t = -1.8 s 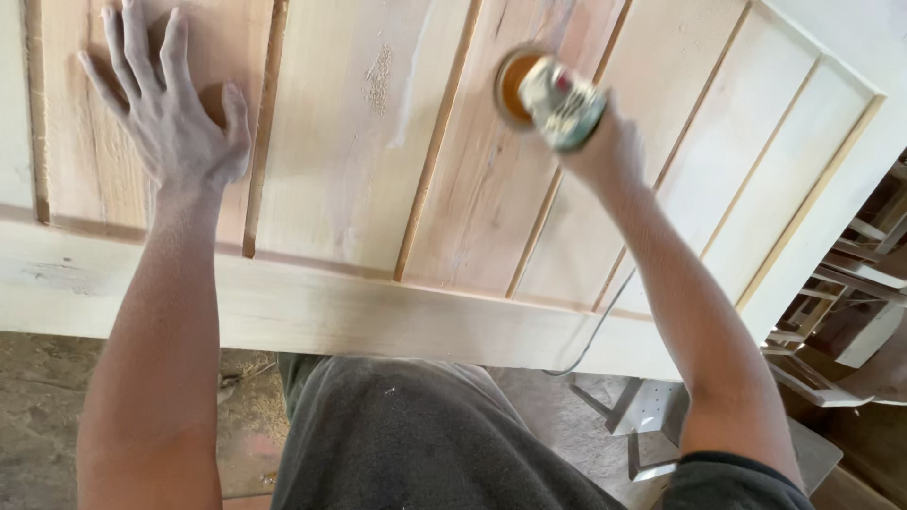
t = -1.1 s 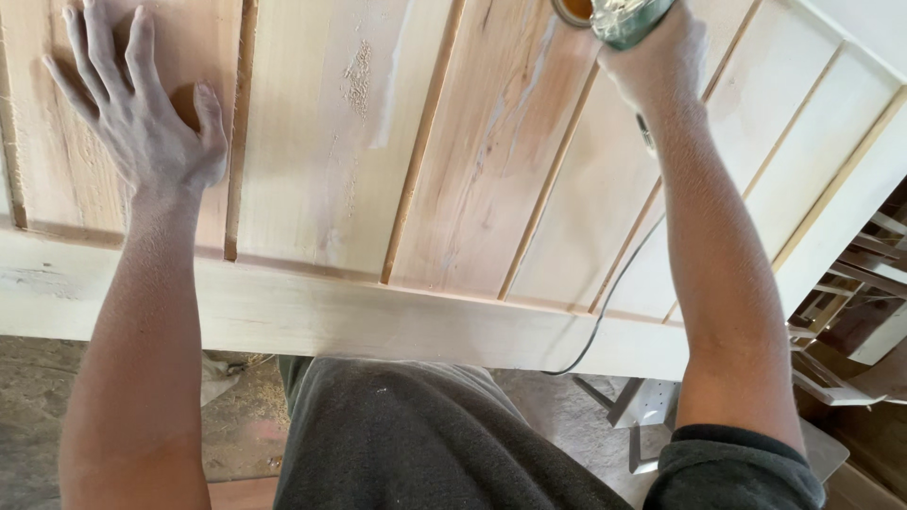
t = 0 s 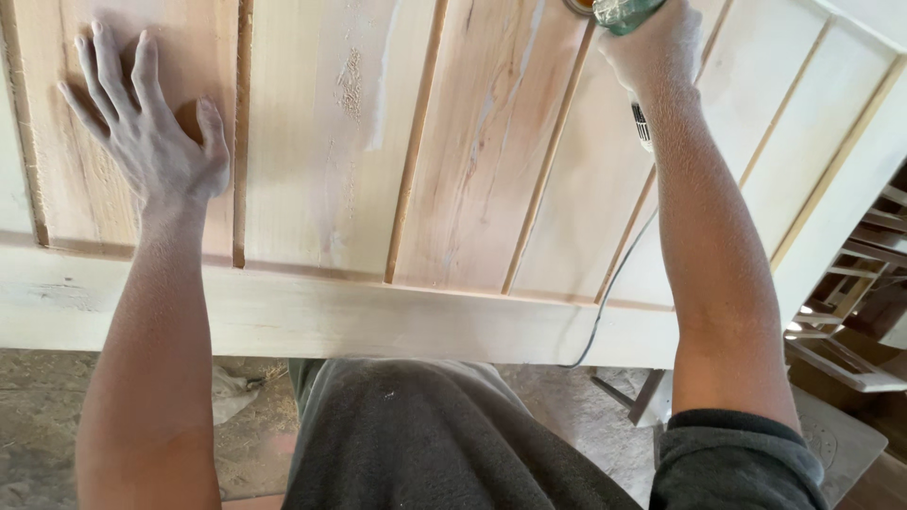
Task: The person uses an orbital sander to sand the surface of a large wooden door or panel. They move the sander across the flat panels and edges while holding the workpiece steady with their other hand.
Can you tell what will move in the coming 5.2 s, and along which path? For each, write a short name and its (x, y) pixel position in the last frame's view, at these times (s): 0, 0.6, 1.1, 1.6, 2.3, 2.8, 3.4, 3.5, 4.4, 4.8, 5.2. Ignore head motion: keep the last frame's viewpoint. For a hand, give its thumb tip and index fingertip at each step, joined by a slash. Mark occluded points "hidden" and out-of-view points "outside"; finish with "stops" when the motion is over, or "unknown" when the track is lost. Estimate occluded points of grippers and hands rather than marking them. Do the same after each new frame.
corded green and white sander with orange disc: (624, 11) (575, 146) (574, 102) (527, 192) outside outside outside outside outside outside outside
left hand: (201, 108)/(144, 41) (197, 103)/(151, 29) (206, 103)/(152, 30) (200, 108)/(144, 37) (216, 104)/(158, 33) (221, 104)/(161, 34) (225, 98)/(169, 29) (225, 97)/(166, 30) (233, 97)/(169, 22) stops
right hand: (605, 46)/(647, 14) (570, 179)/(609, 141) (559, 137)/(614, 85) (528, 219)/(559, 188) (595, 25)/outside outside (569, 27)/outside (567, 15)/outside (576, 33)/outside (567, 7)/outside (547, 7)/outside

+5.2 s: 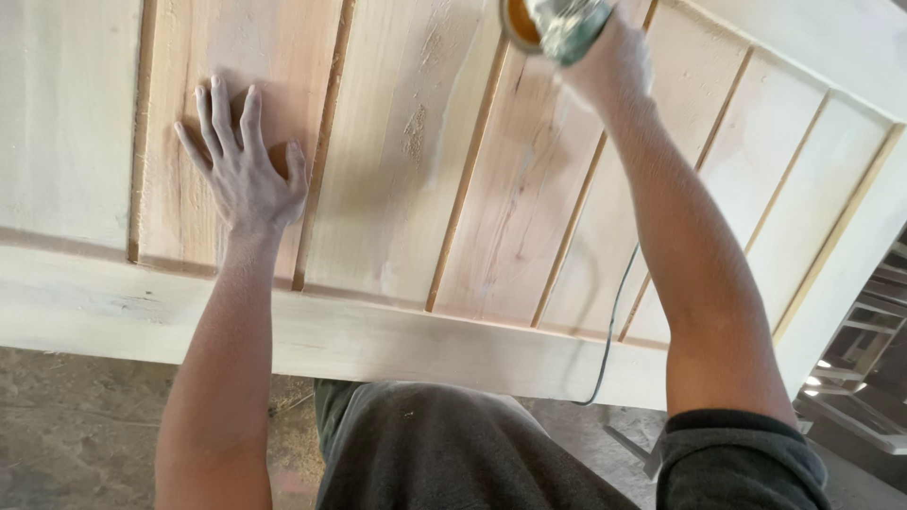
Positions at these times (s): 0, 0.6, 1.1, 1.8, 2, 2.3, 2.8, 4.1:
corded green and white sander with orange disc: (570, 24) outside (676, 40) (655, 36) (607, 135) (541, 285) (553, 177) (515, 272)
left hand: (291, 144)/(250, 85) (295, 140)/(248, 82) (298, 143)/(253, 84) (293, 149)/(247, 94) (291, 148)/(246, 97) (279, 155)/(235, 107) (357, 218)/(332, 175) (253, 283)/(231, 267)
right hand: (556, 62)/(597, 20) (568, 41)/outside (644, 88)/(695, 40) (618, 77)/(663, 40) (590, 162)/(624, 126) (541, 302)/(564, 276) (531, 209)/(579, 170) (515, 296)/(540, 265)

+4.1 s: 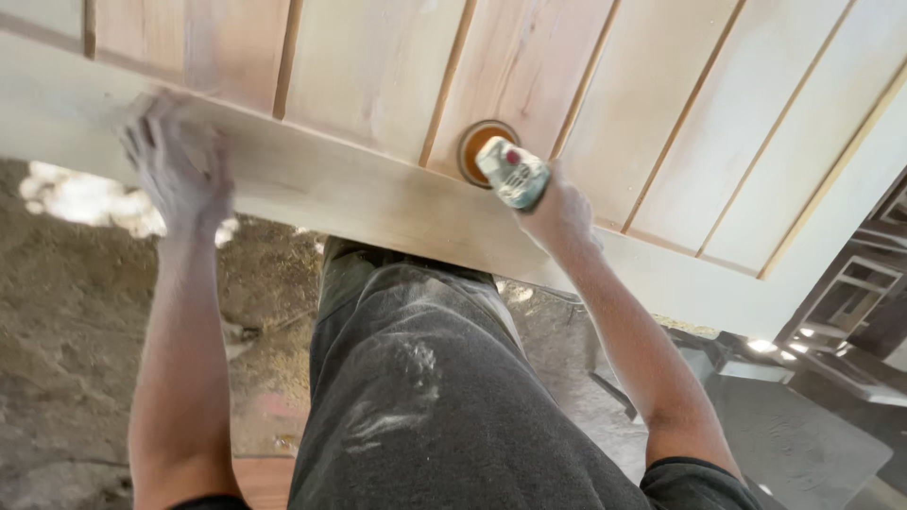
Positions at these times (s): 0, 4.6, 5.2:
corded green and white sander with orange disc: (516, 174) outside (471, 60)
left hand: (220, 127)/(194, 98) (195, 92)/(126, 76) (206, 82)/(138, 65)
right hand: (511, 201)/(544, 170) (492, 24)/outside (471, 97)/(492, 43)

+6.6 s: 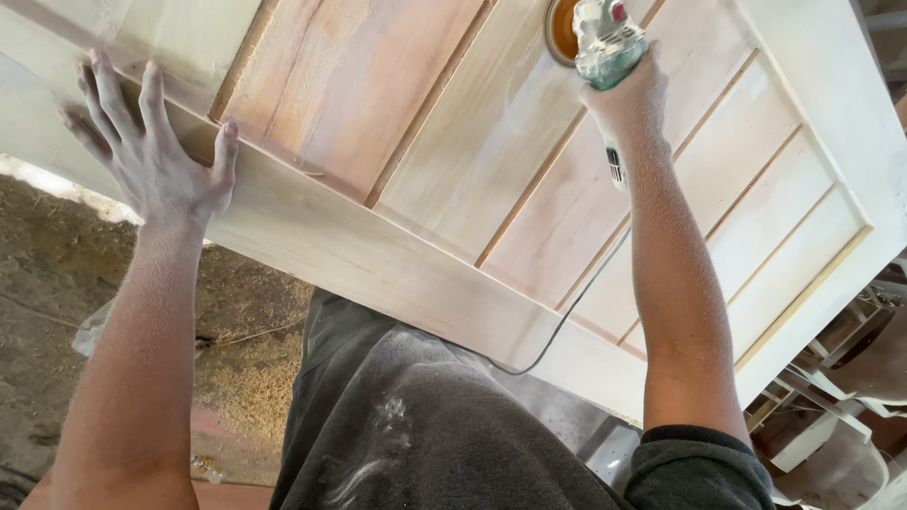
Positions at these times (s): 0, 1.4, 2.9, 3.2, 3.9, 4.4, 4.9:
corded green and white sander with orange disc: (611, 52) (599, 27) outside outside outside outside outside
left hand: (227, 129)/(147, 69) (231, 128)/(147, 68) (231, 123)/(154, 59) (227, 122)/(155, 59) (214, 118)/(147, 61) (220, 120)/(152, 64) (215, 114)/(154, 58)
right hand: (586, 89)/(627, 52) (575, 61)/(620, 21) outside outside (650, 28)/outside outside (640, 4)/outside

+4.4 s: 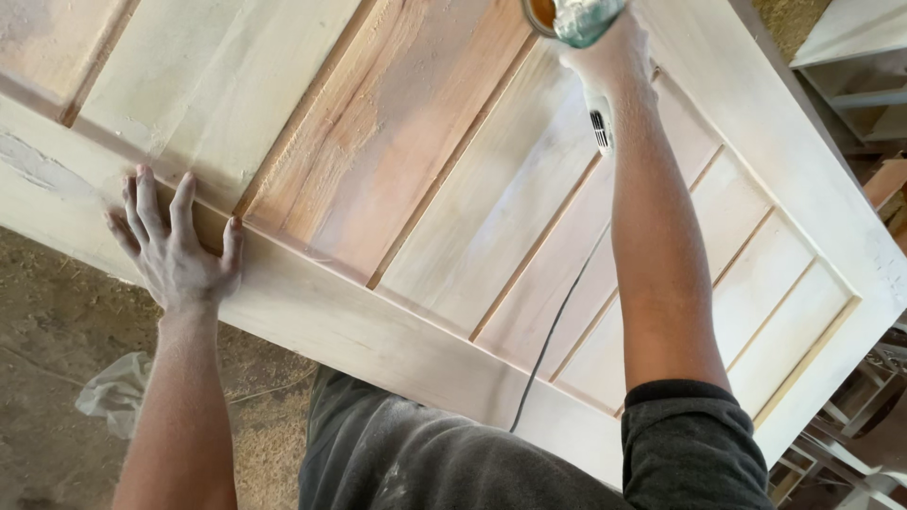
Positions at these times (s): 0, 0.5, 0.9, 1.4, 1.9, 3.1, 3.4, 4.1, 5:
corded green and white sander with orange disc: (585, 18) (621, 63) (657, 117) (641, 75) (617, 38) (622, 61) (532, 124) (523, 150) (522, 161)
left hand: (237, 221)/(185, 179) (234, 216)/(188, 175) (240, 215)/(194, 173) (231, 211)/(180, 170) (241, 215)/(192, 173) (243, 217)/(198, 177) (243, 227)/(197, 192) (237, 227)/(190, 198) (245, 229)/(203, 196)
right hand: (562, 66)/(604, 17) (603, 107)/(642, 65) (630, 156)/(672, 126) (613, 115)/(660, 79) (595, 83)/(638, 36) (594, 106)/(637, 66) (523, 160)/(567, 108) (517, 189)/(554, 141) (520, 199)/(555, 154)

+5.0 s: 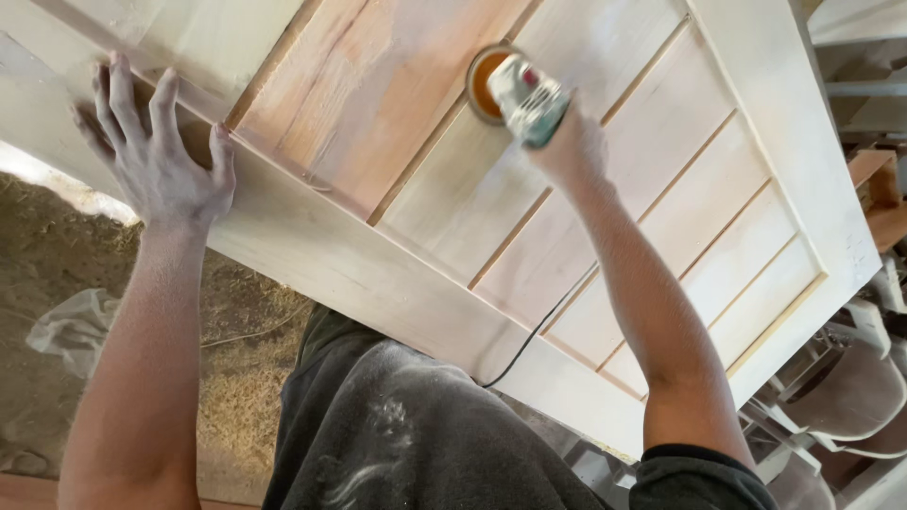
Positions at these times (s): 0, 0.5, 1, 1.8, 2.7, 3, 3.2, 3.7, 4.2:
corded green and white sander with orange disc: (530, 103) (624, 5) (536, 115) (641, 36) (535, 211) (578, 142) (601, 120) (488, 242) (612, 156)
left hand: (216, 137)/(166, 91) (221, 140)/(170, 93) (216, 147)/(169, 102) (236, 131)/(186, 86) (223, 108)/(171, 60) (219, 117)/(178, 61) (219, 119)/(181, 69) (219, 117)/(180, 63) (212, 125)/(177, 69)
right hand: (522, 146)/(566, 100) (593, 42)/(636, 11) (521, 147)/(561, 109) (618, 60)/(657, 37) (530, 239)/(578, 196) (567, 175)/(607, 146) (578, 153)/(619, 127) (494, 267)/(532, 227) (592, 187)/(629, 166)

